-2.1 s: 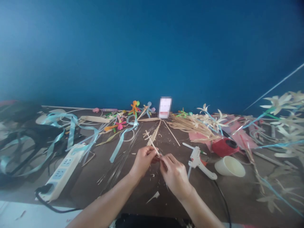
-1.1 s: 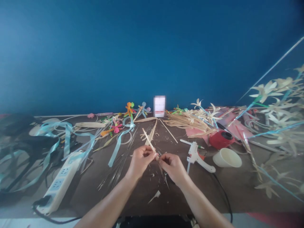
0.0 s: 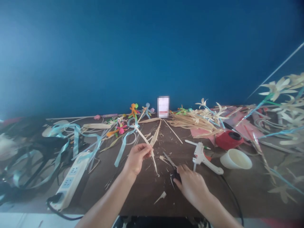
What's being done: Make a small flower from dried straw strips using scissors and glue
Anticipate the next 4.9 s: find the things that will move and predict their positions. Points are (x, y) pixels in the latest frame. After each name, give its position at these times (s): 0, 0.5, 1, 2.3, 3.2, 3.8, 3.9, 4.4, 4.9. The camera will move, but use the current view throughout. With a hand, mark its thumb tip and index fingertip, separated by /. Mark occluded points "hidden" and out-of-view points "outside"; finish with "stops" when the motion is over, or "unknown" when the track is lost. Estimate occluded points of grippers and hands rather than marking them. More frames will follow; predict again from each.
dried straw strip: (149, 146) (151, 146) (153, 147) (161, 154) (158, 145) (165, 150) stops
black-handled scissors: (175, 172) (178, 171) (183, 169) (184, 175) (184, 171) (182, 177) stops
left hand: (151, 146)/(152, 150) (152, 148)/(152, 150) (154, 150)/(155, 152) (163, 156)/(161, 158) (162, 153)/(160, 153) (169, 159)/(166, 159) (170, 159)/(167, 158) (168, 154)/(167, 158) (167, 157)/(166, 160)
right hand: (180, 178)/(179, 173) (182, 177)/(183, 172) (186, 175)/(186, 175) (186, 182)/(187, 180) (181, 176)/(185, 173) (178, 181)/(186, 183) (178, 182)/(185, 183) (178, 183)/(186, 185) (179, 184)/(186, 187)

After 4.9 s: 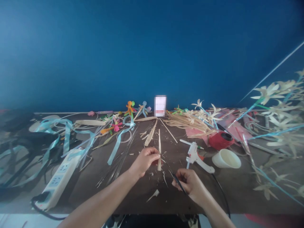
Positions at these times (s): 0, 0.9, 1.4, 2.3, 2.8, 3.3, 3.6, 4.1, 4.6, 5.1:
dried straw strip: (160, 150) (159, 149) (159, 146) (160, 147) (159, 148) (161, 151) (161, 150) (160, 152) (160, 152) (154, 148)
black-handled scissors: (175, 177) (176, 175) (171, 170) (164, 168) (164, 170) (169, 168) (167, 166) (171, 168) (171, 165) (171, 163)
left hand: (161, 155)/(160, 158) (159, 155)/(157, 156) (161, 155)/(160, 152) (157, 151)/(158, 153) (157, 151)/(157, 151) (159, 151)/(159, 152) (160, 151)/(160, 152) (159, 151)/(159, 153) stops
right hand: (172, 182)/(178, 185) (172, 180)/(181, 181) (167, 171)/(175, 176) (164, 176)/(168, 181) (161, 179)/(168, 183) (168, 173)/(170, 178) (167, 171)/(169, 176) (169, 170)/(172, 176) (170, 169)/(174, 174) (168, 164)/(174, 169)

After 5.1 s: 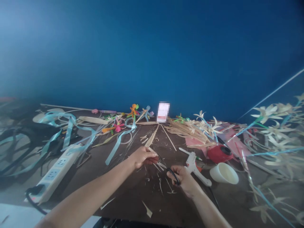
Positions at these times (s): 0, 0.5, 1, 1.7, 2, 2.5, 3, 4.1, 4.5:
dried straw strip: (154, 153) (155, 157) (155, 154) (156, 155) (157, 156) (157, 156) (156, 155) (158, 161) (158, 165)
black-handled scissors: (170, 170) (166, 156) (166, 159) (165, 161) (166, 162) (167, 162) (167, 170) (170, 175) (174, 180)
left hand: (157, 154)/(158, 157) (159, 161)/(160, 164) (159, 159)/(158, 161) (158, 155)/(157, 157) (159, 156)/(157, 156) (159, 155)/(158, 157) (158, 156)/(157, 156) (161, 158)/(158, 162) (160, 161)/(158, 163)
right hand: (167, 171)/(172, 177) (158, 162)/(163, 158) (161, 160)/(165, 161) (162, 164)/(165, 162) (162, 162)/(165, 162) (162, 165)/(166, 162) (166, 178)/(172, 179) (171, 184)/(179, 185) (172, 187)/(181, 189)

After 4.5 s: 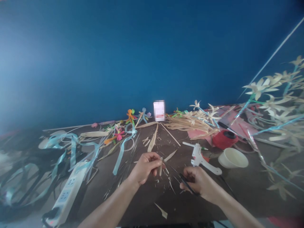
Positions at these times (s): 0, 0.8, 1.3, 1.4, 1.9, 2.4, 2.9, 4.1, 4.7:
dried straw strip: (161, 166) (159, 167) (155, 171) (156, 171) (156, 169) (155, 149) (153, 151) (155, 154) (155, 156)
black-handled scissors: (181, 177) (181, 178) (188, 178) (188, 179) (188, 178) (175, 169) (172, 168) (179, 173) (180, 171)
left hand: (163, 161)/(161, 164) (162, 163)/(159, 164) (161, 168)/(160, 168) (161, 169)/(161, 168) (161, 168)/(162, 167) (157, 152)/(158, 152) (157, 151)/(158, 152) (160, 155)/(161, 157) (160, 158)/(161, 162)
right hand: (180, 185)/(189, 185) (181, 185)/(187, 185) (188, 186)/(193, 182) (188, 187)/(193, 183) (188, 186)/(194, 182) (172, 173)/(182, 176) (172, 174)/(179, 177) (175, 180)/(185, 180) (181, 182)/(191, 180)

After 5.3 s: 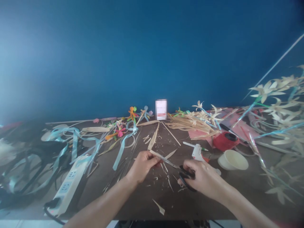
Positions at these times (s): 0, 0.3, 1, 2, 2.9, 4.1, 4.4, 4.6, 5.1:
dried straw strip: (156, 154) (156, 154) (156, 155) (156, 156) (159, 158) (157, 157) (157, 157) (161, 159) (164, 161)
black-handled scissors: (180, 168) (180, 169) (180, 169) (180, 169) (180, 172) (170, 169) (167, 169) (165, 172) (165, 172)
left hand: (161, 158)/(164, 161) (161, 157)/(163, 161) (161, 158)/(163, 161) (162, 161)/(164, 164) (165, 164)/(165, 168) (162, 163)/(160, 166) (162, 163)/(161, 166) (163, 168)/(164, 170) (167, 166)/(166, 169)
right hand: (182, 180)/(189, 175) (182, 179)/(189, 175) (183, 179)/(189, 175) (184, 178)/(190, 177) (182, 183)/(190, 180) (177, 179)/(179, 175) (173, 174)/(175, 172) (168, 163)/(167, 163) (166, 156)/(168, 161)

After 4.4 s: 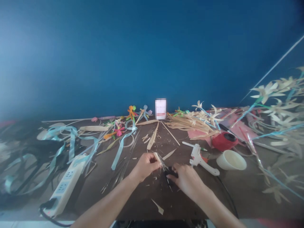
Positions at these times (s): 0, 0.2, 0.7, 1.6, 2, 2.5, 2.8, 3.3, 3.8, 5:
dried straw strip: (157, 157) (161, 159) (164, 161) (153, 158) (152, 157) (155, 158) (157, 161) (154, 159) (153, 158) (151, 152)
black-handled scissors: (167, 170) (165, 173) (165, 173) (165, 173) (165, 173) (165, 173) (165, 173) (167, 169) (169, 174) (166, 176)
left hand: (161, 163)/(160, 166) (163, 168)/(163, 170) (167, 167)/(166, 169) (156, 162)/(158, 164) (154, 160)/(156, 163) (157, 163)/(157, 168) (156, 160)/(156, 163) (152, 156)/(152, 158) (151, 155)/(152, 157) (151, 153)/(149, 155)
right hand: (172, 174)/(174, 172) (168, 163)/(166, 163) (166, 156)/(168, 161) (161, 157)/(161, 157) (159, 156)/(159, 159) (157, 157)/(158, 161) (162, 160)/(162, 162) (175, 174)/(175, 173) (174, 181)/(175, 180) (167, 179)/(171, 181)

